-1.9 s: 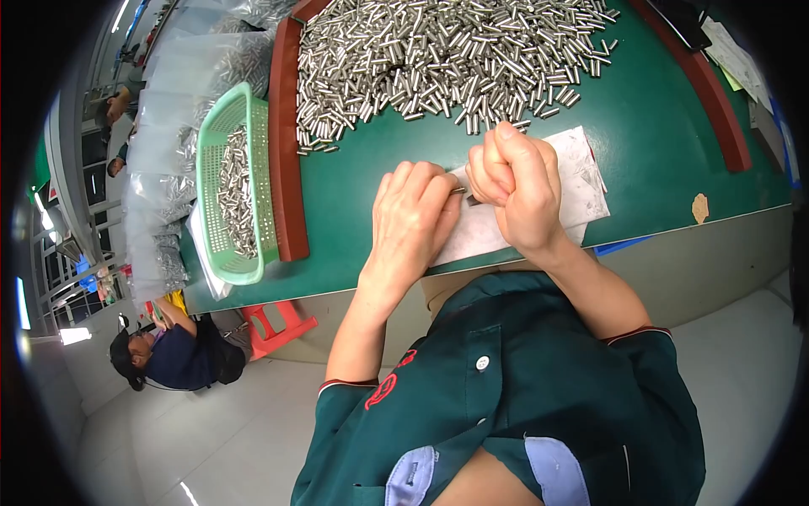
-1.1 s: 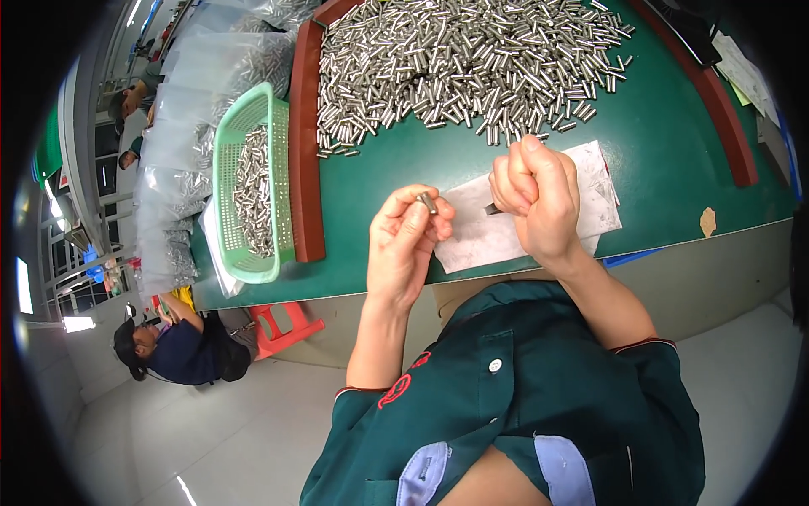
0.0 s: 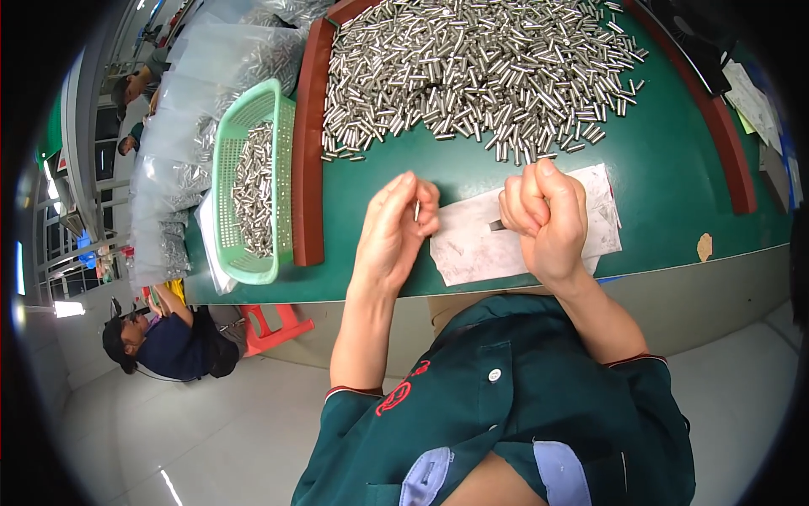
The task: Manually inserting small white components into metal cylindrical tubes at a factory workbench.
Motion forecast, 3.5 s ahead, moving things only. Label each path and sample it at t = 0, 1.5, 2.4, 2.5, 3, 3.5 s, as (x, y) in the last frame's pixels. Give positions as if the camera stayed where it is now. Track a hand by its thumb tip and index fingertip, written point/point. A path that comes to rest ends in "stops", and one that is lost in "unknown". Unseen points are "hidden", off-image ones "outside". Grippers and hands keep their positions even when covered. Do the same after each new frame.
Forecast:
small metal tubes: (417, 210) (439, 202) (426, 198) (417, 214) hidden hidden
small metal tube: hidden hidden hidden hidden (441, 144) (437, 160)
left hand: (406, 175)/(425, 194) (431, 205)/(435, 199) (410, 189)/(436, 196) (399, 176)/(423, 196) (442, 151)/(431, 144) (433, 170)/(430, 164)

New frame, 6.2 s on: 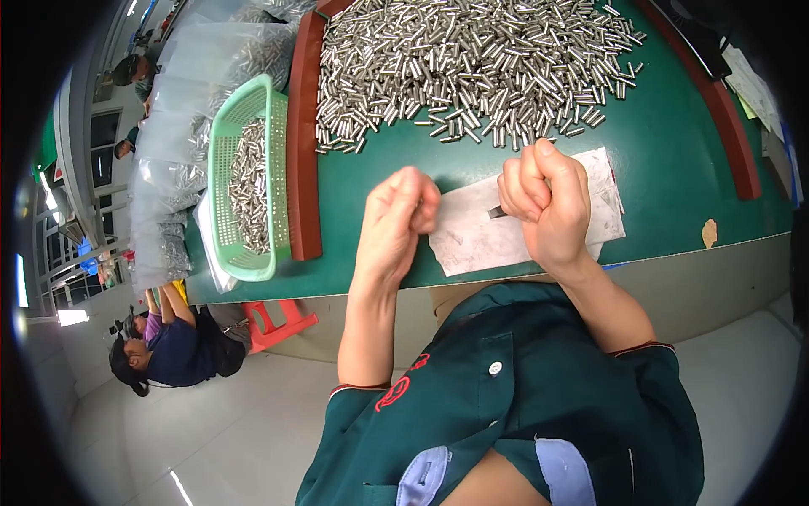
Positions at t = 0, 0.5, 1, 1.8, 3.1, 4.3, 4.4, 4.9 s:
small metal tube: hidden (454, 126) (432, 198) (414, 212) hidden hidden hidden hidden
small metal tube: hidden hidden hidden hidden (464, 140) (456, 208) (471, 214) (480, 215)
left hand: (416, 169)/(431, 197) (448, 138)/(433, 145) (422, 200)/(432, 191) (396, 187)/(428, 199) (457, 146)/(460, 133) (449, 212)/(458, 208) (461, 218)/(463, 216) (470, 223)/(462, 223)

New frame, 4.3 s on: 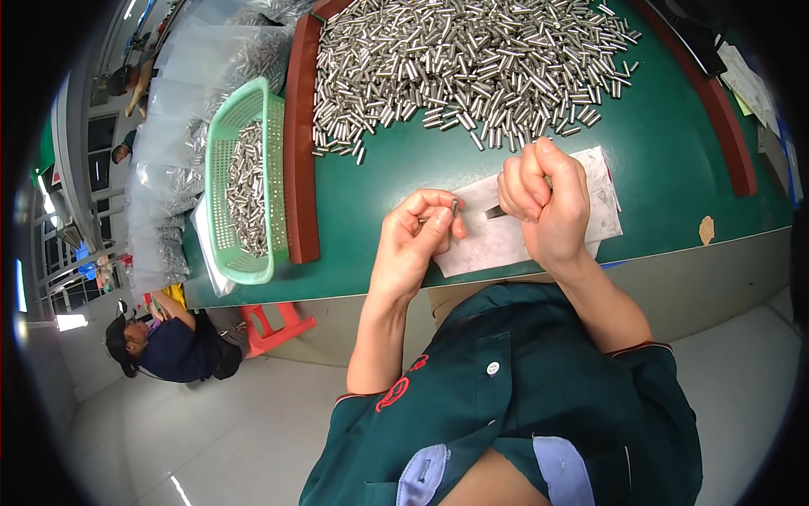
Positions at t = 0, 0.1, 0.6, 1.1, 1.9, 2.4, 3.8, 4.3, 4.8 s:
small metal tube: (454, 207) (468, 213) (478, 215) (477, 215) (437, 212) (442, 217) hidden hidden hidden
small metal tube: hidden hidden hidden hidden hidden hidden (392, 167) (468, 219) (472, 221)
left hand: (446, 211)/(455, 208) (459, 217)/(460, 215) (467, 222)/(460, 222) (467, 223)/(461, 222) (431, 213)/(440, 207) (437, 219)/(443, 209) (382, 174)/(378, 175) (452, 225)/(445, 223) (461, 229)/(455, 228)

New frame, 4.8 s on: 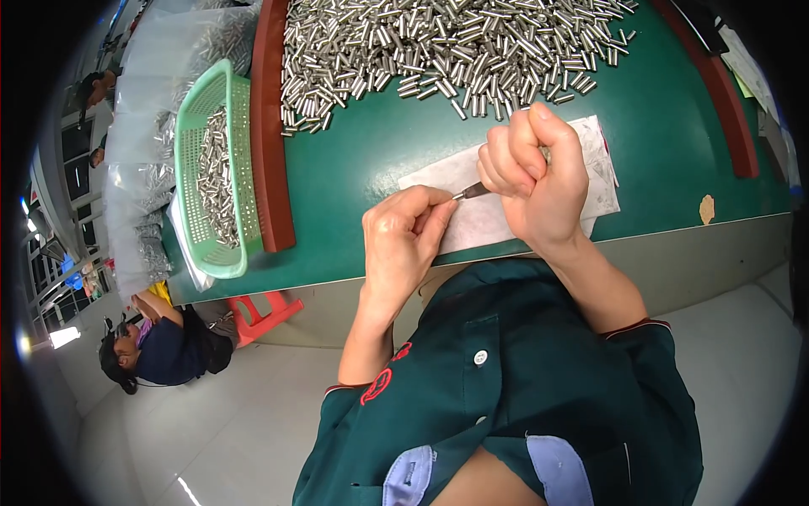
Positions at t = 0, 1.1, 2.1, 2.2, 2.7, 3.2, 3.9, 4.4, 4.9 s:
small metal tube: (458, 196) (433, 195) hidden hidden hidden hidden hidden hidden hidden
small metal tube: hidden hidden (390, 149) (446, 193) (457, 200) (456, 198) (410, 201) (403, 193) (386, 172)
left hand: (445, 206)/(438, 204) (422, 197)/(435, 187) (379, 160)/(374, 157) (428, 206)/(425, 200) (441, 213)/(439, 206) (442, 208)/(439, 201) (401, 203)/(409, 206) (395, 195)/(408, 195) (373, 183)/(383, 183)
right hand: (533, 105)/(539, 171) (512, 113)/(520, 181) (525, 112)/(531, 175) (522, 108)/(529, 175) (533, 112)/(540, 173) (527, 109)/(535, 171) (517, 113)/(528, 177) (519, 112)/(530, 174) (521, 112)/(534, 174)

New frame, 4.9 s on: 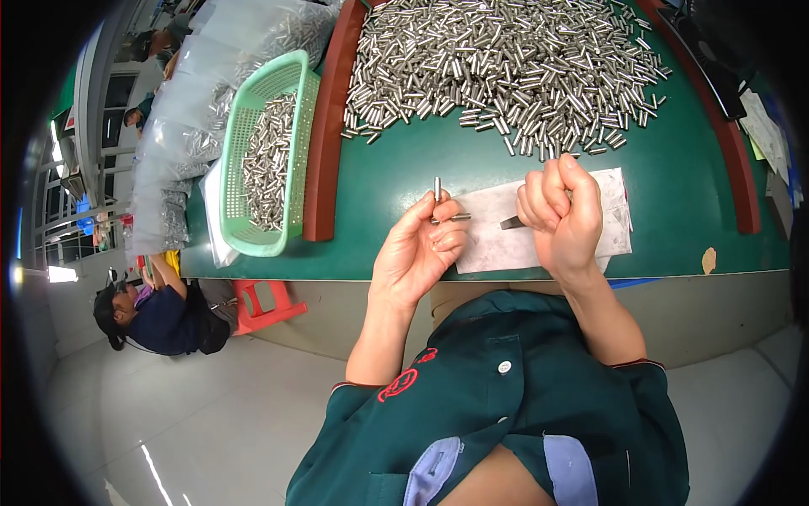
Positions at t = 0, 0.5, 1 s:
small metal tube: (437, 188) (414, 190) hidden
left hand: (424, 196)/(433, 198) (402, 197)/(404, 207) (234, 164)/(219, 155)

